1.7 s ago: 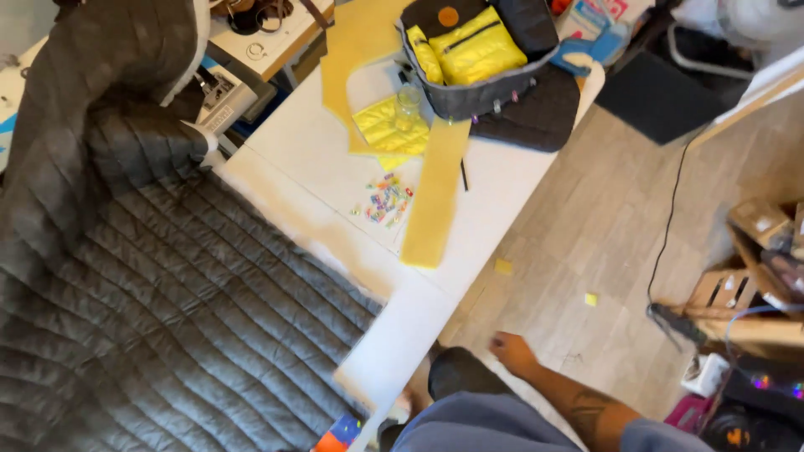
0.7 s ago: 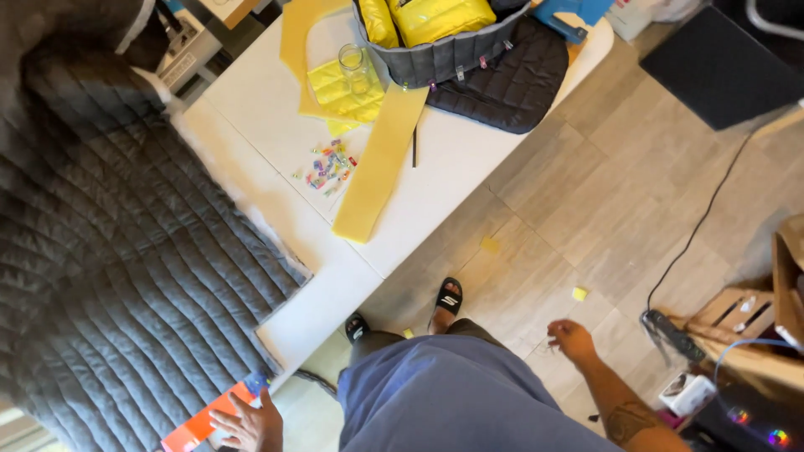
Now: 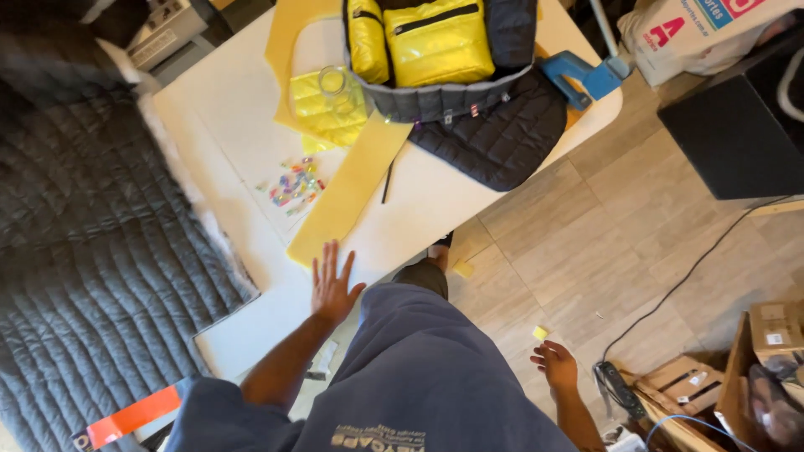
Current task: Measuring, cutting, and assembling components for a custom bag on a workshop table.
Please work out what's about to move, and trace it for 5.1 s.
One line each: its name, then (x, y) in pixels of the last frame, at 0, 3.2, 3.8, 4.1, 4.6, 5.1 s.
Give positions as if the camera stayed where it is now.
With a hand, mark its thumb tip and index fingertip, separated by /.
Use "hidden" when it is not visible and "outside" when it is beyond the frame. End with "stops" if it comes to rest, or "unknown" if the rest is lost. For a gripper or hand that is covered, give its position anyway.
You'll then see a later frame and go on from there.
black and yellow partly assembled bag: (437, 53) (166, 153) (260, 189) stops
black padded fabric panel: (500, 136) (500, 136) (492, 112) (500, 68) (448, 41) (446, 137)
left hand: (365, 284)/(353, 249) (131, 197)/(116, 170) (329, 256)/(310, 223) (481, 197)/(464, 145) (423, 71)/(397, 68) (397, 140)/(380, 136)
right hand: (545, 347)/(542, 342) (559, 222)/(558, 221) (538, 149)/(543, 160) (534, 95)/(531, 92) (557, 170)/(556, 175) (620, 209)/(624, 211)

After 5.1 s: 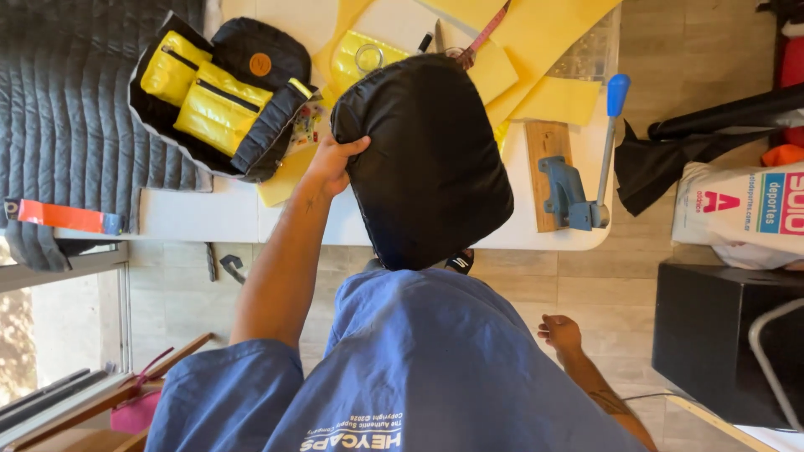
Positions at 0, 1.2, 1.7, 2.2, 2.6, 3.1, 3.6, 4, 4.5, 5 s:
black padded fabric panel: (425, 161) (409, 178) (409, 178) (409, 178) (409, 178) (409, 178) (411, 182) (421, 164) (412, 193) (410, 191)
left hand: (373, 137)/(367, 122) (332, 339)/(350, 297) (331, 337)/(354, 300) (335, 337)/(358, 302) (336, 336)/(359, 303) (341, 253)/(336, 215) (373, 209)/(357, 197) (367, 197)/(353, 177) (365, 234)/(344, 208) (344, 248)/(331, 220)
right hand: (542, 315)/(545, 319) (504, 293)/(504, 293) (512, 300)/(512, 300) (510, 298)/(510, 298) (513, 304)/(513, 305) (508, 272)/(509, 269) (483, 198)/(487, 197) (493, 218)/(499, 213) (477, 247)/(480, 236) (502, 297)/(502, 295)

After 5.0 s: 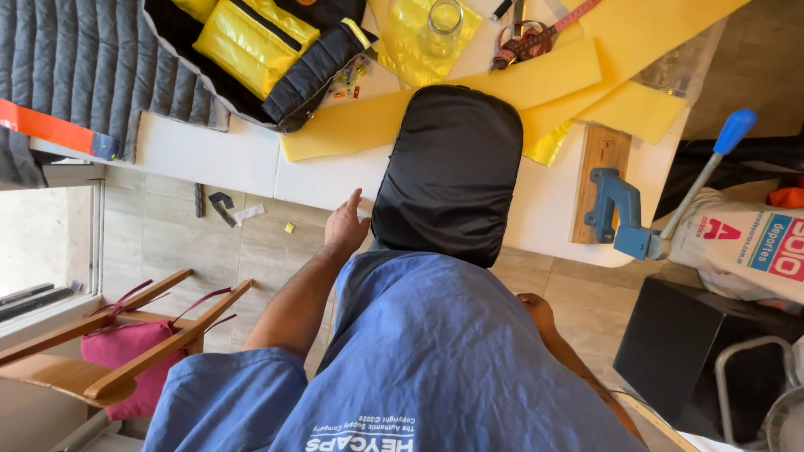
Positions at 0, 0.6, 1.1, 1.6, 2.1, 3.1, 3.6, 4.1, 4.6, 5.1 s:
black and yellow partly assembled bag: (254, 50) (254, 50) (254, 50) (254, 50) (254, 50) (261, 21) outside outside stops
black padded fabric panel: (450, 173) (457, 175) (485, 191) (390, 246) (185, 229) (75, 157) outside outside (100, 97) (65, 84)
left hand: (368, 221)/(358, 188) (402, 147)/(385, 131) (440, 179)/(435, 167) (344, 272)/(343, 271) (151, 259)/(141, 259) (25, 192)/(15, 192) outside outside (31, 105)/(21, 101) (0, 148)/outside
right hand: (515, 296)/(513, 293) (518, 307)/(521, 303) (540, 335)/(533, 333) (528, 233)/(527, 230) (437, 245)/(439, 244) (325, 100)/(335, 100) outside (232, 105)/(234, 110) (367, 222)/(372, 222) (362, 172)/(370, 144)

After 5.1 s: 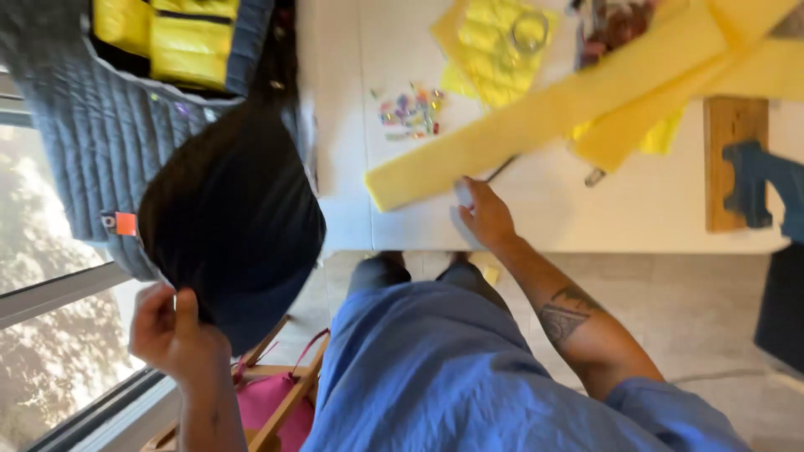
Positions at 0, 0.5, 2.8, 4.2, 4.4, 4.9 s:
black padded fabric panel: (236, 226) (268, 231) (278, 246) (366, 154) (382, 151) (440, 136)
long yellow foam strip: (553, 116) (563, 137) (716, 140) (640, 59) stops
left hand: (186, 289)/(173, 291) (217, 282)/(208, 282) (275, 288)/(279, 284) (278, 191)/(274, 186) (296, 183)/(289, 177) (332, 143)/(334, 134)
right hand: (461, 208)/(463, 179) (478, 156)/(486, 166) (700, 126)/(678, 114) (461, 162)/(461, 168) (476, 164)/(475, 169) (520, 185)/(516, 186)

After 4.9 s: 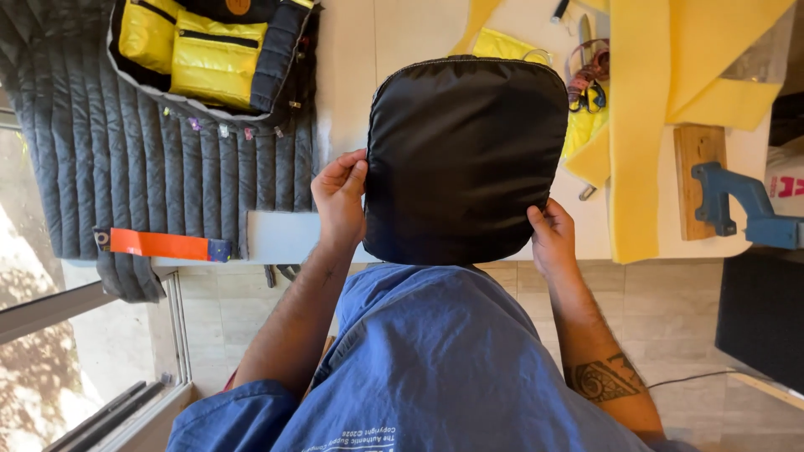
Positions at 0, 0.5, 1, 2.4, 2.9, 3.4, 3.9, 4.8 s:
black padded fabric panel: (462, 158) (440, 155) (421, 167) (395, 209) (399, 207) (409, 183) (430, 177) (422, 169)
left hand: (363, 163)/(366, 155) (350, 147)/(351, 138) (333, 158)/(331, 150) (310, 243)/(323, 247) (311, 237)/(324, 242) (333, 209)/(341, 225) (360, 219)/(356, 213) (324, 297)/(321, 290)
right hand: (532, 204)/(527, 204) (541, 211)/(534, 211) (543, 224)/(514, 223) (477, 241)/(474, 245) (477, 236)/(475, 244) (482, 218)/(481, 222) (498, 230)/(501, 222) (575, 195)/(590, 199)

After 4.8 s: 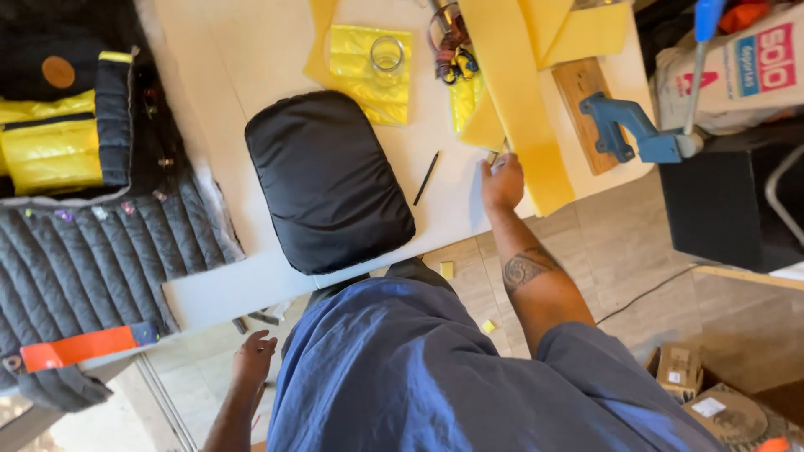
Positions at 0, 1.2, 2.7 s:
black padded fabric panel: (329, 182) (343, 182) (339, 254)
small metal thread snips: (491, 158) (449, 286) hidden
left hand: (273, 340)/(270, 334) (288, 117)/(286, 104) (305, 255)/(309, 253)
right hand: (484, 162)/(500, 161) (445, 291)/(443, 297) (334, 247)/(334, 225)

